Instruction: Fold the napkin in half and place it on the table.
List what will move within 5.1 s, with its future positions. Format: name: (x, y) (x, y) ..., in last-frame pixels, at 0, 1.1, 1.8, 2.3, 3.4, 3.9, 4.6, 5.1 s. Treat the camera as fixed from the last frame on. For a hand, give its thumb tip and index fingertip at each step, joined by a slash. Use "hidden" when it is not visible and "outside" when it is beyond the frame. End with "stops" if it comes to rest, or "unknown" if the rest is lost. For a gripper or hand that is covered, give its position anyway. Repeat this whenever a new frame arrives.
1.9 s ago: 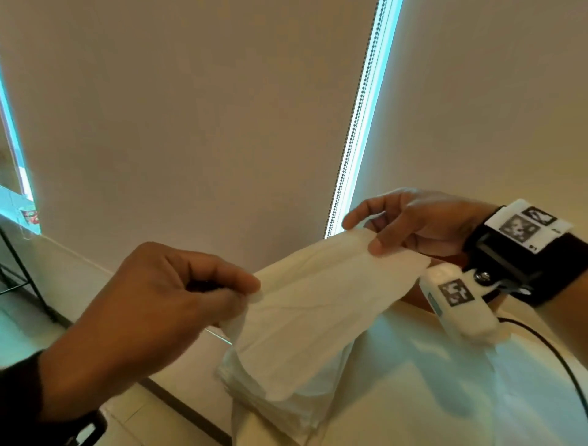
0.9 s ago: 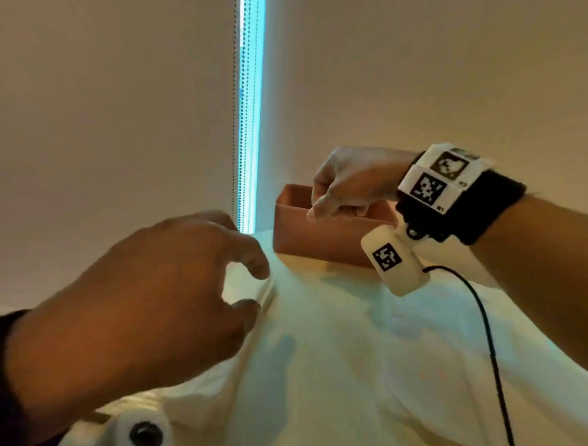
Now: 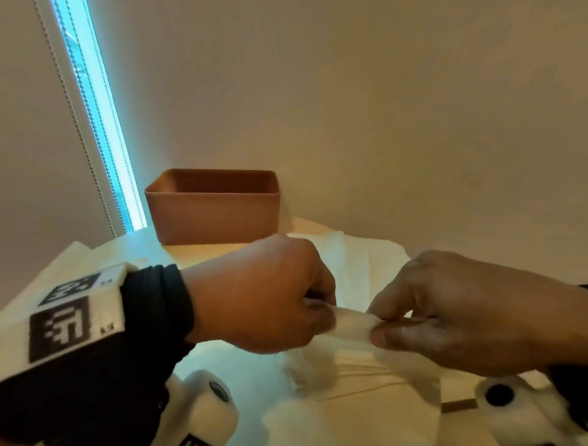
white paper napkin: (356, 313) (51, 64) outside outside (39, 353) (69, 293) stops
white paper napkin: (345, 418) (345, 418) (345, 418) (345, 418) (345, 418) (345, 418) (317, 378) (310, 348)
left hand: (344, 311)/(341, 314) outside/(24, 149) outside outside outside outside (296, 371)/(269, 347) (322, 344)/(279, 312)
right hand: (359, 331)/(384, 336) outside (65, 82)/(29, 80) (63, 112)/(59, 95) (87, 281)/(70, 272) (146, 225)/(156, 222) (309, 307)/(267, 284) (292, 283)/(289, 287)

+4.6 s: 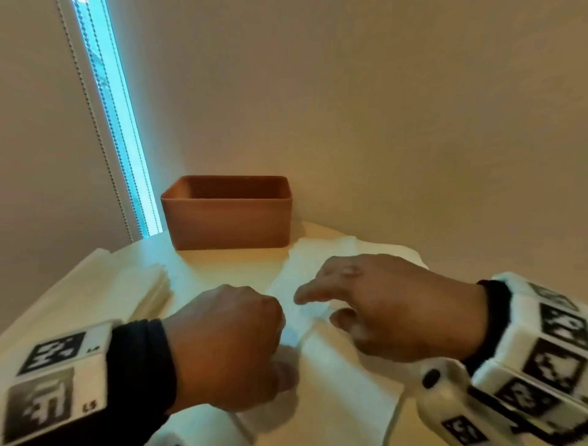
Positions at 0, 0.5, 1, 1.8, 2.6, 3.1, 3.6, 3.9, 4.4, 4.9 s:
white paper napkin: (331, 386) (325, 355) (232, 255) outside outside outside stops
white paper napkin: hidden hidden hidden hidden (359, 313) (382, 307) (390, 309) (358, 198) (115, 117) outside
left hand: (309, 378)/(281, 353) (336, 351)/(292, 318) (226, 223)/(246, 226) outside unknown
right hand: (322, 313)/(279, 289) (305, 289)/(302, 292) (268, 205)/(254, 197) (89, 248)/(93, 242) (265, 204)/(283, 203) (381, 368)/(366, 344) (364, 322)/(377, 327) (382, 155)/(364, 163) outside/(214, 14) (131, 144)/(126, 145)

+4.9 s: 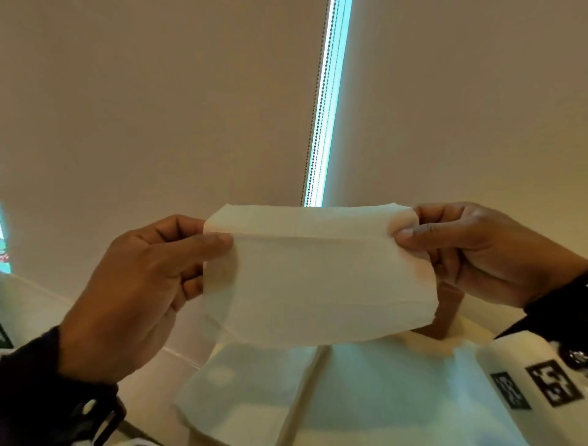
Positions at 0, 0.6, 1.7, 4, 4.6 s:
white paper napkin: (320, 274) (286, 291) (261, 374) (296, 380) (296, 380)
white paper napkin: hidden hidden hidden (460, 288) (324, 311)
left hand: (226, 253)/(229, 249) (224, 268)/(215, 235) (236, 390)/(239, 394) (356, 260)/(359, 248) (211, 264)/(205, 200)
right hand: (409, 245)/(381, 235) (390, 278)/(358, 246) (282, 315)/(299, 311) (522, 153)/(502, 158) (381, 250)/(367, 194)

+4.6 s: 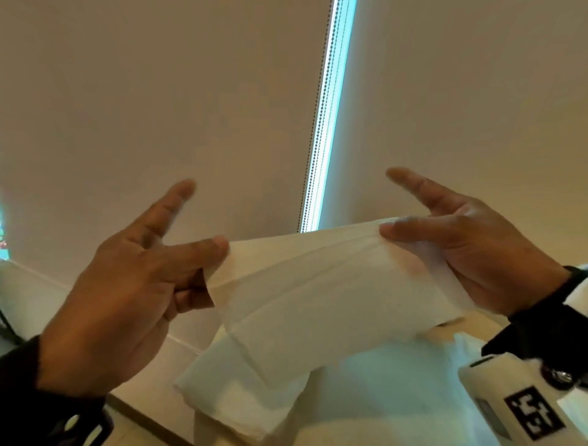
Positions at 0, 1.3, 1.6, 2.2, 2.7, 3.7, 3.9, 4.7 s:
white paper napkin: (331, 294) (272, 356) (260, 359) (284, 331) (304, 308) stops
white paper napkin: hidden hidden hidden outside outside outside outside (335, 261)
left hand: (217, 246)/(210, 182) (231, 343)/(235, 335) (223, 348)/(192, 383) (492, 365)/(465, 325) outside (584, 252)/(542, 266) (512, 233)/(493, 232) (273, 300)/(280, 271)
right hand: (390, 233)/(375, 178) (297, 284)/(294, 278) (278, 298)/(284, 288) (501, 278)/(506, 276) outside outside outside (378, 194)/(349, 204)

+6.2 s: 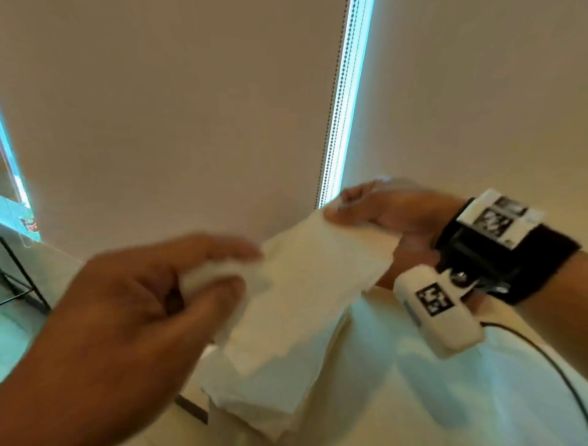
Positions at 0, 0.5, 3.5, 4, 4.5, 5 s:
white paper napkin: (303, 280) (273, 336) (270, 358) stops
white paper napkin: hidden hidden (533, 262) (402, 252) (356, 260) (291, 239)
left hand: (253, 293)/(267, 251) (237, 353)/(236, 342) (402, 239)/(391, 235) (300, 247)/(293, 189) (266, 237)/(261, 192) (215, 251)/(220, 208)
right hand: (323, 229)/(332, 231) (288, 271)/(293, 276) outside/(532, 206) (480, 229)/(450, 212) (452, 254)/(417, 222) (340, 191)/(335, 186)

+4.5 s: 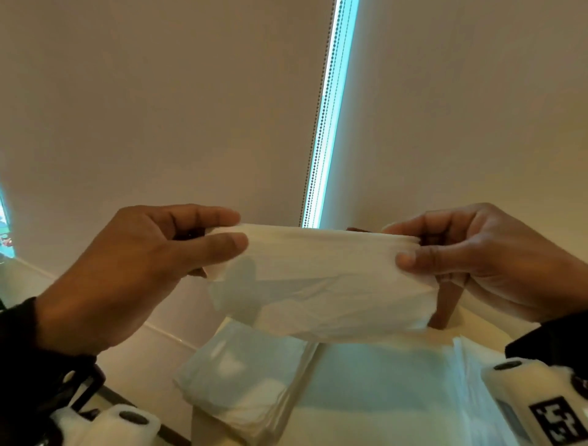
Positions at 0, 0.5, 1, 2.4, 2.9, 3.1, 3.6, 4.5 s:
white paper napkin: (322, 280) (271, 261) (259, 355) (351, 337) stops
white paper napkin: hidden hidden hidden outside outside outside outside (308, 253)
left hand: (250, 260)/(247, 219) (205, 272)/(210, 233) (229, 363)/(235, 357) outside outside/(570, 356) outside/(549, 315) (512, 328)/(511, 285) (207, 225)/(196, 177)
right hand: (409, 274)/(383, 246) (318, 216)/(315, 211) (264, 299)/(276, 293) outside outside outside outside (383, 217)/(375, 158)

